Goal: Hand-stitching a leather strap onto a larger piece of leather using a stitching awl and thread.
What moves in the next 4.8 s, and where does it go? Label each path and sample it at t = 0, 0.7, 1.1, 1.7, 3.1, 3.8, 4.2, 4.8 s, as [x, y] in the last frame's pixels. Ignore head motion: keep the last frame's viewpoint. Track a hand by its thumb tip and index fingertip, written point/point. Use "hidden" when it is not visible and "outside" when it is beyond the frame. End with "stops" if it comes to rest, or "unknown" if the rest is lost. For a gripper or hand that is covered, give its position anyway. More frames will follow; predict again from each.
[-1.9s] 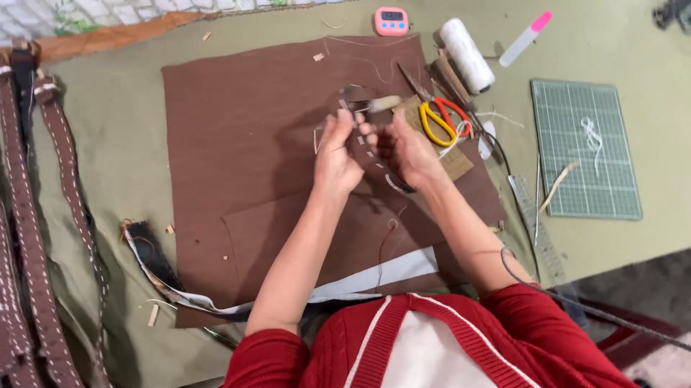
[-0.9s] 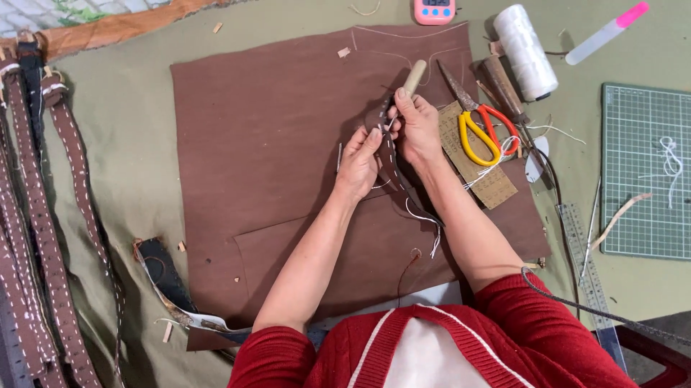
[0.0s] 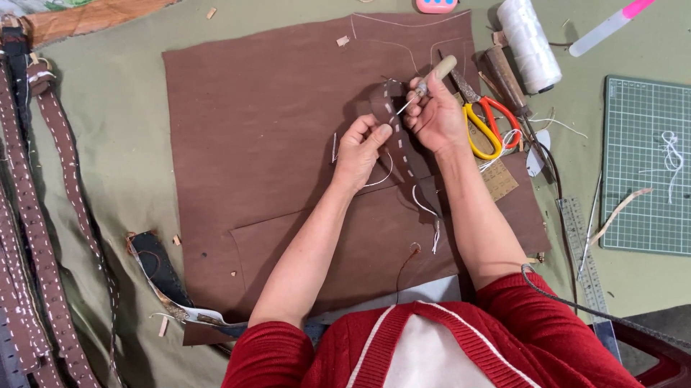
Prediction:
wooden-handled stitching awl: [429, 83] [438, 79] [433, 83] [422, 87] [438, 86] [424, 93] [501, 64] [370, 130]
short brown leather strap with white stitching: [392, 124] [395, 121] [395, 113] [383, 127] [360, 124] [363, 123] [361, 120] [340, 109]
left hand: [387, 128]/[384, 124] [427, 217]/[423, 223] [394, 129]/[382, 118] [385, 125]/[384, 129] [357, 122]/[361, 116] [359, 119]/[364, 116] [358, 117]/[351, 131] [331, 106]/[330, 100]
right hand: [434, 70]/[414, 84] [434, 73]/[429, 79] [438, 73]/[422, 81] [418, 81]/[410, 82] [410, 98]/[425, 100] [407, 102]/[412, 97] [484, 71]/[497, 82] [373, 156]/[386, 150]

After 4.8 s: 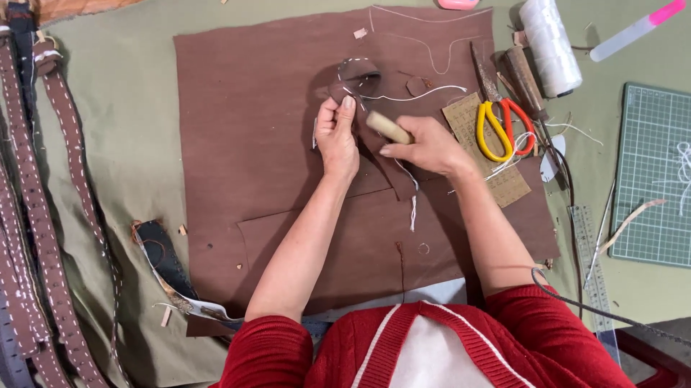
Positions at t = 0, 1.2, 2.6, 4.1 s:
wooden-handled stitching awl: [384, 126] [414, 125] [384, 153] [405, 143]
short brown leather strap with white stitching: [354, 103] [362, 100] [362, 102] [376, 124]
left hand: [346, 99]/[344, 93] [370, 103]/[363, 92] [362, 99]/[356, 94] [408, 124]/[402, 121]
right hand: [386, 153]/[400, 148] [418, 129]/[399, 104] [381, 128]/[373, 130] [423, 100]/[393, 124]

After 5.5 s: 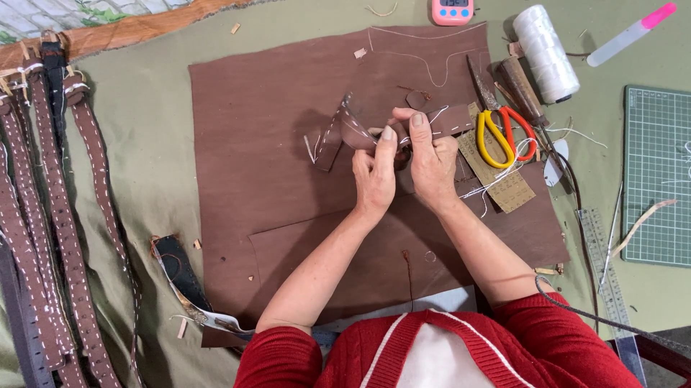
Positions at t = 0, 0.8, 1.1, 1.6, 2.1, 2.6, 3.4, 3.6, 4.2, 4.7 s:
wooden-handled stitching awl: [406, 152] [404, 152] [406, 154] [399, 152] [396, 150] [398, 153] [389, 153] [391, 154] [384, 148] [393, 149]
short brown leather strap with white stitching: [378, 135] [375, 143] [375, 144] [373, 147] [372, 149] [373, 149] [373, 117] [372, 115] [361, 112] [363, 113]
left hand: [396, 134]/[398, 142] [391, 142]/[404, 146] [390, 145]/[401, 146] [388, 144]/[395, 137] [387, 144]/[390, 129] [389, 140]/[392, 125] [370, 123]/[385, 131] [364, 120]/[381, 141] [344, 106]/[390, 110] [369, 111]/[391, 104]
right hand: [417, 113]/[396, 112] [412, 122]/[389, 120] [413, 120]/[387, 120] [400, 121]/[378, 128] [399, 119]/[375, 127] [402, 121]/[379, 130] [395, 129]/[399, 130] [396, 124]/[389, 145] [378, 143]/[374, 141] [390, 130]/[379, 134]

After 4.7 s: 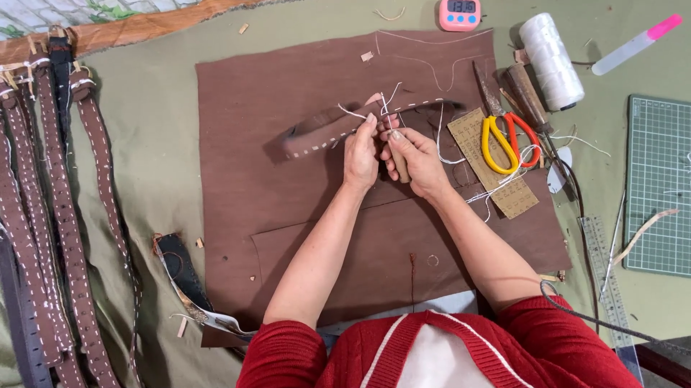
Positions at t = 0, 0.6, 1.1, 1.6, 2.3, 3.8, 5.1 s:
wooden-handled stitching awl: [396, 151] [388, 154] [379, 156] [384, 159] [366, 162] stops
short brown leather strap with white stitching: [367, 114] [360, 123] [351, 117] [349, 119] [346, 134] [340, 142] [339, 138]
left hand: [374, 113]/[395, 107] [359, 111]/[388, 119] [343, 108]/[374, 116] [373, 123]/[373, 152] [355, 117]/[351, 122] [329, 106]/[331, 110] [330, 107]/[332, 111]
right hand: [393, 132]/[382, 136] [388, 135]/[380, 151] [379, 146]/[373, 158] [378, 144]/[373, 147] [367, 161]/[363, 165] stops

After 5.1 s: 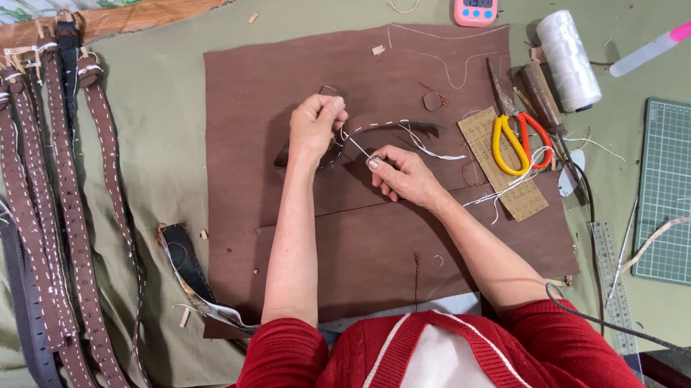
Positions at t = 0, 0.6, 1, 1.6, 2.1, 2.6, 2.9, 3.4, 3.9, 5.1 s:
left hand: [339, 101]/[342, 106] [352, 112]/[352, 116] [339, 103]/[338, 97] [335, 114]/[333, 103] [342, 112]/[339, 95] [348, 120]/[347, 98] [341, 122]/[338, 102] [359, 119]/[357, 100] [342, 126]/[342, 103] [351, 128]/[352, 120]

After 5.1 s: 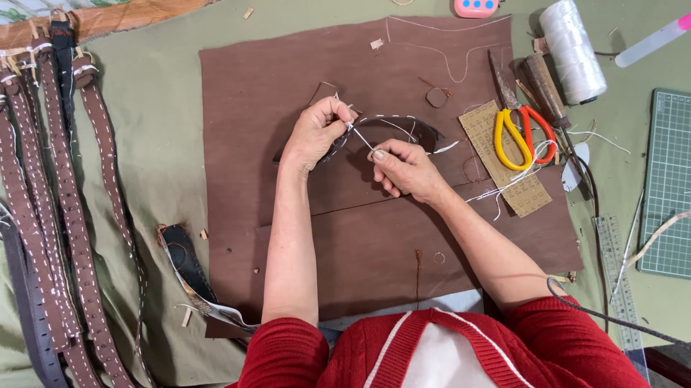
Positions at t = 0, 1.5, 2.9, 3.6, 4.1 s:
wooden-handled stitching awl: [380, 157] [388, 156] [389, 153] [400, 137] [395, 141]
short brown leather strap with white stitching: [353, 122] [361, 117] [356, 108] [353, 109] [349, 108]
left hand: [349, 123]/[350, 115] [361, 115]/[360, 110] [356, 103]/[359, 103] [355, 100]/[357, 107] [349, 101]/[350, 105]
right hand: [376, 152]/[371, 157] [384, 144]/[378, 151] [389, 141]/[379, 149] [387, 145]/[398, 127] [382, 148]/[392, 130]

